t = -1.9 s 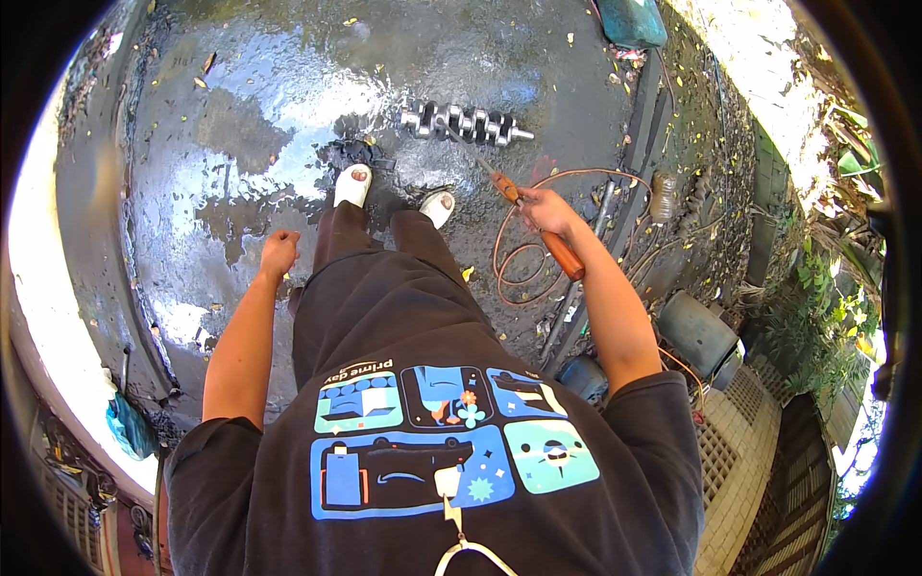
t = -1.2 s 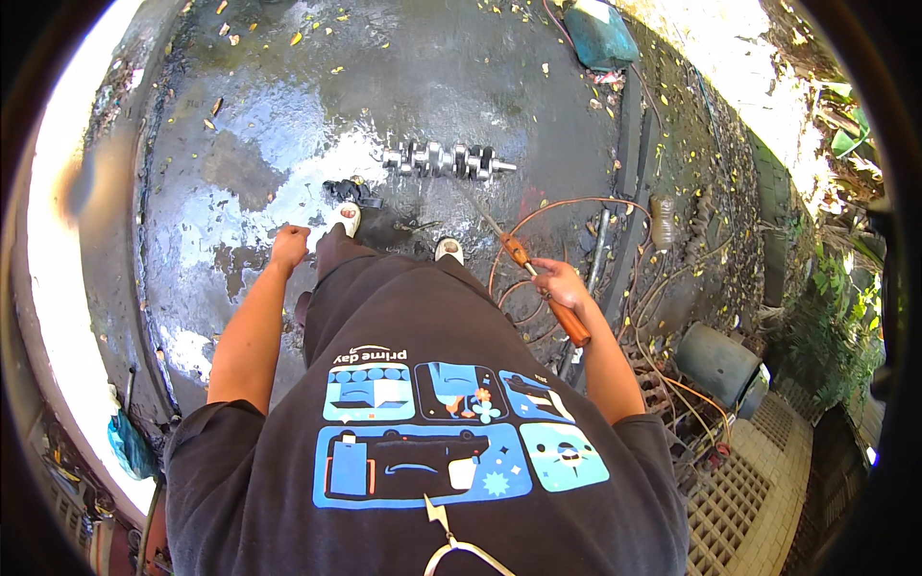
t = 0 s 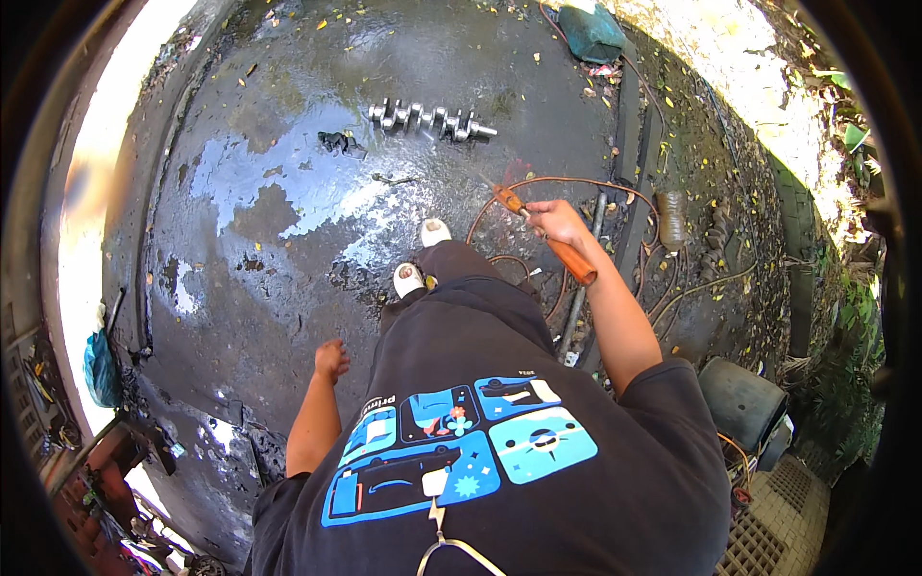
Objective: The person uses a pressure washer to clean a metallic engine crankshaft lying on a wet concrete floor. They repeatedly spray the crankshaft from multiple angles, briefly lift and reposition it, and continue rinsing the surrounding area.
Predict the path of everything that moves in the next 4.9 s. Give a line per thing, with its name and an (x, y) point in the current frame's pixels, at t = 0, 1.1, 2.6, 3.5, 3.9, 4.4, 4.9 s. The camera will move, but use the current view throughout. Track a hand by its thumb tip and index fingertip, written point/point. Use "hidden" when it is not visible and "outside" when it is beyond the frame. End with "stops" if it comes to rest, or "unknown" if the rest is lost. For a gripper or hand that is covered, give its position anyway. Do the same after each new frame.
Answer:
pressure washer spray wand with orange grips: (526, 215) (612, 141) (554, 59) (550, 60) (539, 66) (514, 66) (508, 70)
left hand: (340, 339)/(341, 342) (452, 333)/(451, 337) (424, 285)/(425, 289) (423, 291)/(424, 295) (423, 292)/(423, 297) (435, 321)/(438, 325) (441, 329)/(442, 333)
right hand: (528, 219)/(523, 208) (643, 140)/(617, 138) (571, 46)/(564, 51) (566, 47)/(559, 53) (552, 53)/(545, 58) (523, 55)/(521, 61) (513, 62)/(513, 66)

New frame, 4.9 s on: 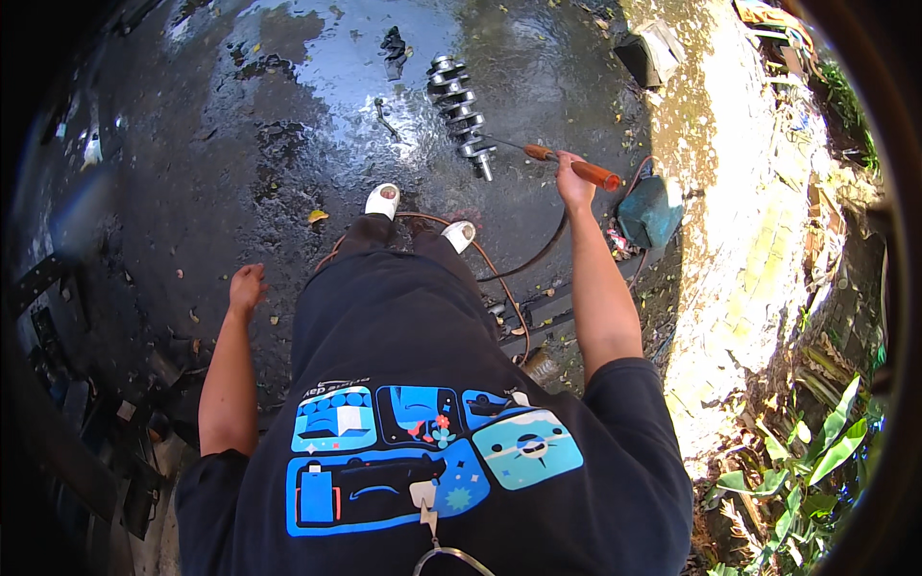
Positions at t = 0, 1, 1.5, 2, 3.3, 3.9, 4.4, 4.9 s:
pressure washer spray wand with orange grips: (549, 156) (541, 133) (542, 133) (523, 195) (352, 211) stops
left hand: (260, 264)/(261, 267) (265, 267)/(265, 269) (268, 271)/(269, 273) (271, 260)/(272, 265) (343, 226)/(331, 223) (341, 221)/(336, 219) stops
right hand: (560, 156)/(557, 158) (553, 128)/(555, 131) (555, 126)/(561, 132) (528, 202)/(527, 197) (385, 341)/(413, 334) (352, 349)/(383, 341) (354, 349)/(384, 342) unknown

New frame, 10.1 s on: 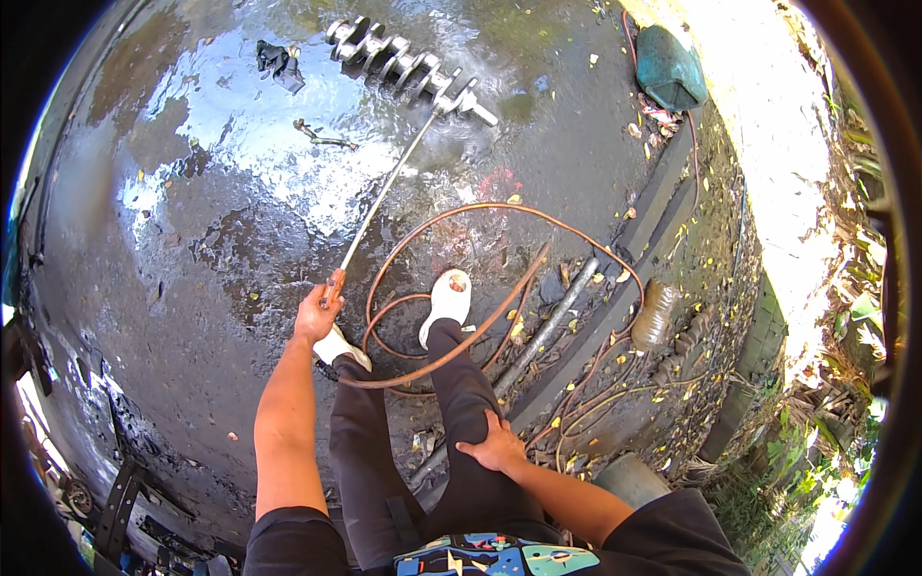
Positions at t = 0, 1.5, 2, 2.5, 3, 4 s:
pressure washer spray wand with orange grips: (343, 268) (356, 269) (490, 279) (648, 188) (670, 136) (672, 100)
left hand: (341, 300)/(332, 293) (355, 310)/(344, 298) (509, 250)/(503, 256) (608, 161)/(584, 148) (626, 123)/(613, 122) (625, 91)/(620, 96)
right hand: (462, 446)/(493, 410) (465, 431)/(496, 397) (633, 416)/(672, 374) (725, 261)/(730, 215) (752, 167)/(742, 142) (755, 114)/(740, 91)

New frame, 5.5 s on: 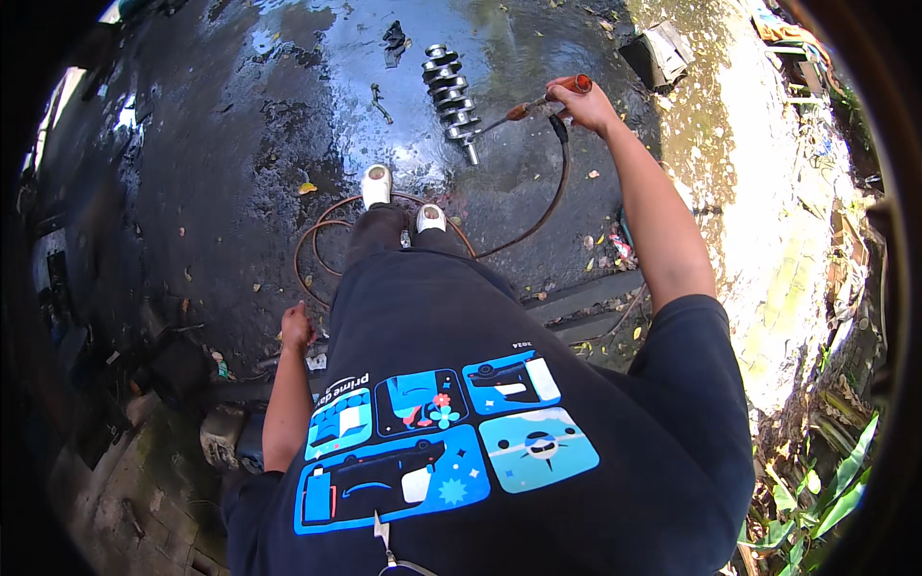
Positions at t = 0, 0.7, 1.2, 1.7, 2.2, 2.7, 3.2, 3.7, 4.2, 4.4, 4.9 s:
pressure washer spray wand with orange grips: (529, 107) (525, 106) (522, 105) (523, 105) (524, 106) (523, 107) (521, 109) (537, 122) (550, 109) (546, 95) (547, 112)
left hand: (301, 300)/(305, 308) (292, 309)/(295, 312) (313, 330)/(316, 334) (312, 323)/(315, 327) (309, 321)/(313, 323) (309, 325)/(314, 328) (310, 327)/(313, 329) (308, 330)/(312, 333) (308, 314)/(311, 318) (313, 316)/(315, 320) (315, 292)/(318, 297)
right hand: (553, 90)/(548, 90) (545, 83)/(545, 86) (538, 80)/(537, 81) (540, 81)/(538, 80) (543, 82)/(540, 82) (539, 83)/(537, 82) (534, 85)/(538, 88) (544, 117)/(540, 118) (567, 107)/(558, 108) (567, 98)/(555, 96) (563, 119)/(556, 117)

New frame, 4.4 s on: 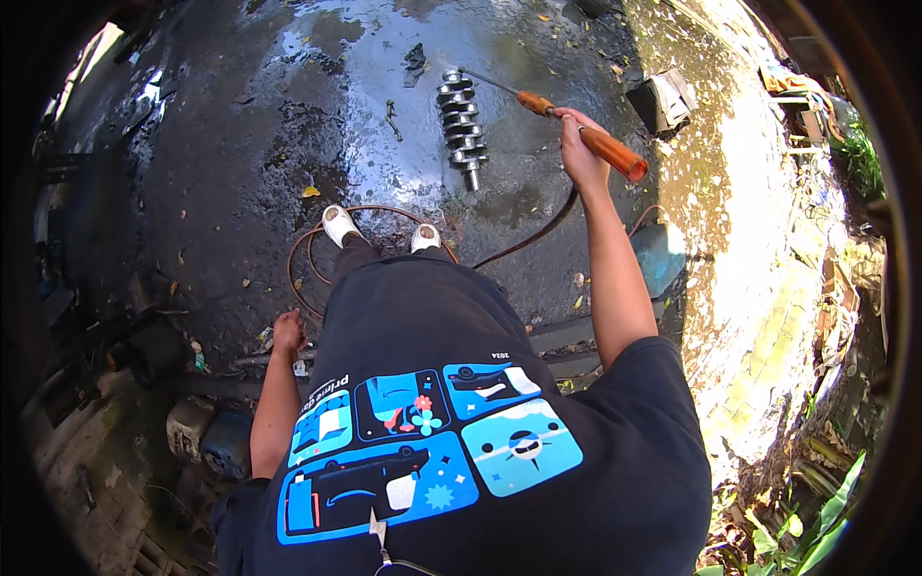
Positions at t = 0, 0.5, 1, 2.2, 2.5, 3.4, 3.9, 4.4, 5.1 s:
pressure washer spray wand with orange grips: (547, 111) (547, 127) (533, 221) (485, 289) (488, 308) (485, 309) (494, 281) (498, 265) (508, 229)
left hand: (297, 309)/(298, 314) (303, 283)/(305, 290) (516, 174)/(528, 189) (490, 235)/(495, 250) (493, 251)/(497, 265) (473, 261)/(469, 277) (271, 248)/(273, 257) (279, 285)/(284, 288) (266, 260)/(271, 266)
right hand: (566, 114)/(556, 113) (561, 134)/(555, 133) (565, 288)/(576, 262) (483, 380)/(488, 373) (471, 394)/(493, 383) (482, 328)/(484, 320) (492, 293)/(492, 291) (497, 274)/(499, 276) (507, 237)/(508, 238)

